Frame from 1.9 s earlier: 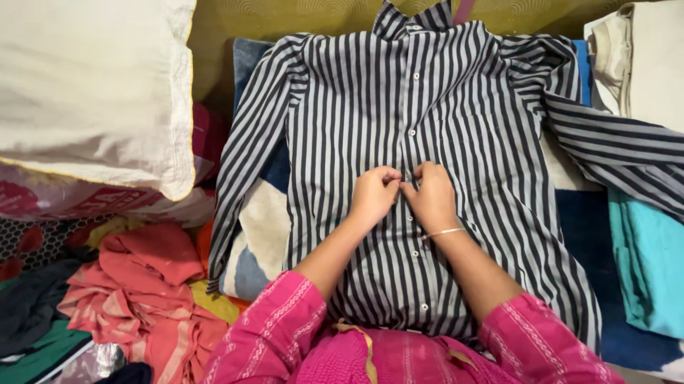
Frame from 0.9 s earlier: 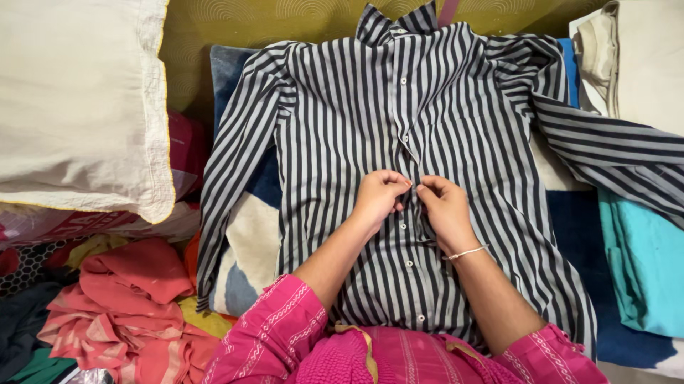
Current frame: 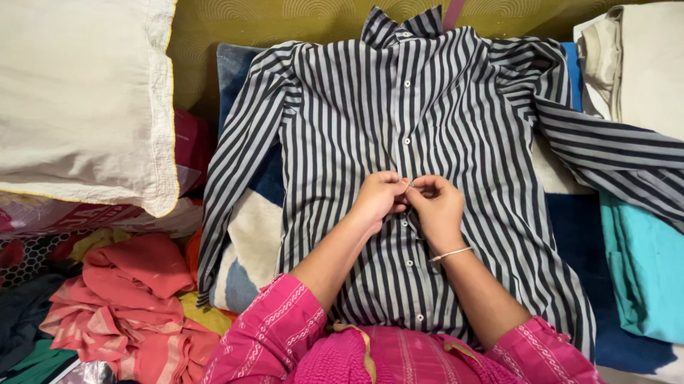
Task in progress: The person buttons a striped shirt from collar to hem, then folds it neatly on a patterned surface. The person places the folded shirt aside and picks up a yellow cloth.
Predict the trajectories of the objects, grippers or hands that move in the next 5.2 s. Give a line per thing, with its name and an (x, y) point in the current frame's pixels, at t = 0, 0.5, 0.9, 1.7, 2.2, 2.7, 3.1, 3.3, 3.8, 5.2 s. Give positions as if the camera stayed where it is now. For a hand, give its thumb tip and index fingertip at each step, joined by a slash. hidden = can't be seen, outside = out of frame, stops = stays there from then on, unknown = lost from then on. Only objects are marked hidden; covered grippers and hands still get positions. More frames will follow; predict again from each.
black and grey striped shirt: (409, 181) (408, 182) (408, 184) (415, 211) (428, 159) (410, 143) (398, 140) (395, 144) (395, 153) (396, 158)
left hand: (405, 182)/(408, 188) (404, 183)/(405, 187) (407, 184)/(405, 190) (302, 136)/(274, 133) (283, 52)/(271, 51) (295, 151)/(286, 155) (293, 206)/(279, 212) (279, 215)/(257, 208) (397, 279)/(390, 263) (392, 202)/(391, 204)
right hand: (409, 188)/(414, 184) (411, 190)/(415, 186) (418, 188)/(419, 189) (502, 135)/(554, 113) (562, 62)/(569, 51) (505, 158)/(523, 144) (513, 231)/(542, 230) (520, 248)/(537, 246) (416, 264)/(416, 246) (413, 204)/(411, 200)

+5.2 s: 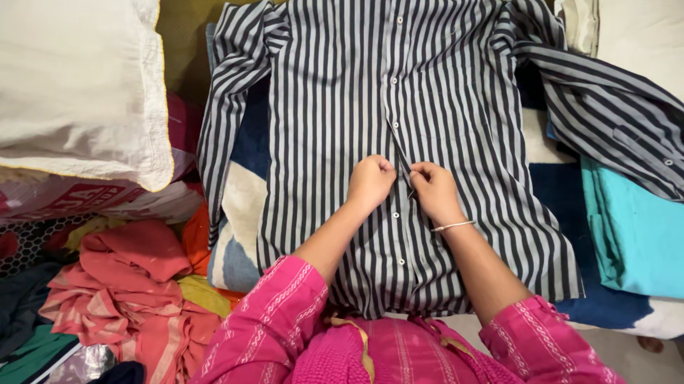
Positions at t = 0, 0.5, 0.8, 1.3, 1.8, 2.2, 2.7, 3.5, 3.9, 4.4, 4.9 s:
left hand: (393, 171)/(392, 173) (397, 166)/(400, 170) (398, 167)/(400, 169) (395, 166)/(399, 169) (399, 165)/(398, 165) (394, 165)/(380, 154) (395, 160)/(376, 153) (392, 161)/(375, 151) (357, 152)/(351, 139) (281, 137)/(270, 139) (364, 197)/(353, 196)
right hand: (413, 173)/(411, 170) (411, 173)/(408, 168) (413, 173)/(411, 167) (409, 167)/(403, 168) (402, 168)/(406, 166) (402, 169)/(407, 165) (401, 167)/(406, 169) (401, 166)/(401, 165) (445, 156)/(448, 149) (540, 139)/(551, 134) (426, 207)/(431, 198)

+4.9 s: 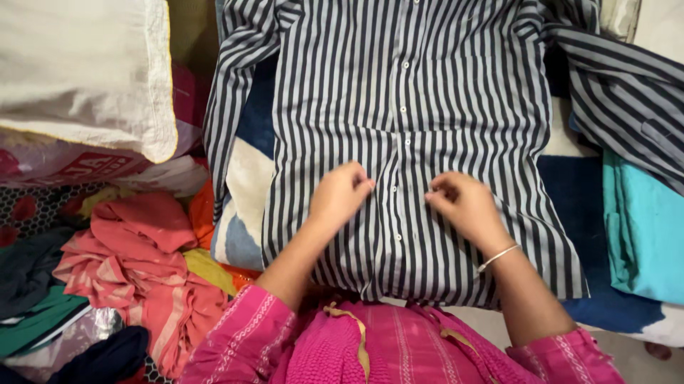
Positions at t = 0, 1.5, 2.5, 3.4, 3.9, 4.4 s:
left hand: (369, 182)/(358, 180) (405, 182)/(405, 185) (408, 183)/(408, 186) (407, 183)/(409, 186) (401, 182)/(409, 184) (407, 176)/(411, 182)
right hand: (432, 194)/(438, 186) (426, 175)/(425, 176) (423, 183)/(429, 178) (429, 184)/(419, 185) (414, 189)/(414, 187) (411, 183)/(417, 180)

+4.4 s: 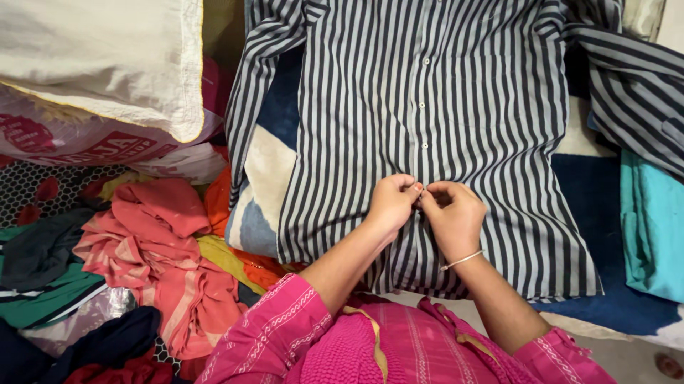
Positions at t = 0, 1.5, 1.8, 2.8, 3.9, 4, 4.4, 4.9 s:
black and grey striped shirt: (422, 108) (423, 111) (421, 111) (420, 112) (410, 128) (411, 126) (403, 133) (409, 139)
left hand: (420, 184)/(424, 191) (419, 182)/(401, 171) (419, 184)/(400, 167) (320, 144)/(307, 141) (287, 237)/(270, 203) (291, 231)/(266, 198) (389, 269)/(386, 257) (397, 267)/(391, 265)
right hand: (425, 192)/(431, 188) (425, 193)/(432, 188) (422, 194)/(431, 190) (540, 158)/(550, 154) (551, 268)/(586, 263) (545, 273)/(574, 270) (402, 256)/(416, 250) (421, 261)/(429, 255)

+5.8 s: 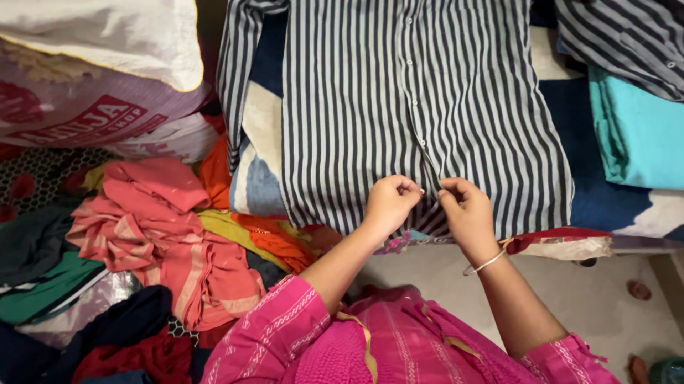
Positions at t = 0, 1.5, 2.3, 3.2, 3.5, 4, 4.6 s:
black and grey striped shirt: (411, 70) (406, 73) (407, 76) (408, 86) (410, 93) (437, 103) (466, 132)
left hand: (418, 192)/(418, 193) (412, 185)/(414, 190) (410, 185)/(406, 184) (285, 187)/(279, 193) (301, 211)/(306, 207) (402, 203)/(415, 203) (315, 114)/(342, 114)
right hand: (439, 191)/(438, 185) (421, 189)/(422, 186) (421, 188)/(418, 185) (574, 189)/(580, 190) (549, 202)/(563, 200) (468, 207)/(457, 196) (535, 270)/(556, 233)

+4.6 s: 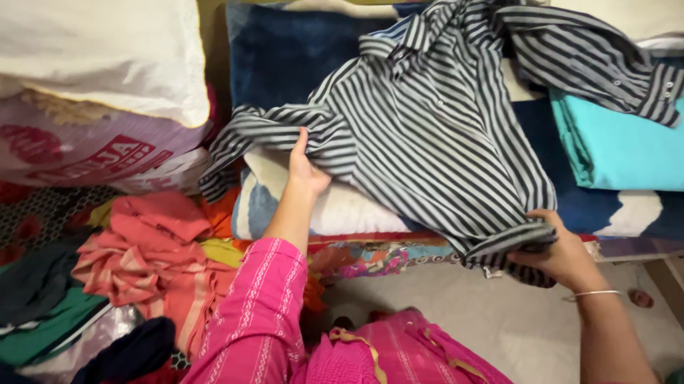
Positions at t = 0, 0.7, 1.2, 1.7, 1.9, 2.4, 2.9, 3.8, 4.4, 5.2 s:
black and grey striped shirt: (438, 133) (429, 149) (340, 280) (364, 277) (380, 228) (365, 204) (301, 297) (455, 123) (398, 149) (377, 119)
left hand: (303, 128)/(328, 127) (198, 182)/(224, 162) outside (37, 366)/(90, 311) (238, 270)/(213, 253) (243, 240)/(222, 225) (61, 349)/(51, 339) outside/(208, 2) (272, 27)/(250, 36) (274, 46)/(237, 60)
right hand: (514, 254)/(530, 218) (518, 209)/(510, 204) (457, 224)/(437, 217) (496, 212)/(479, 208) (514, 167)/(513, 175) (468, 162)/(462, 156) (428, 222)/(404, 220) outside (523, 17)/(514, 7) (486, 5)/outside

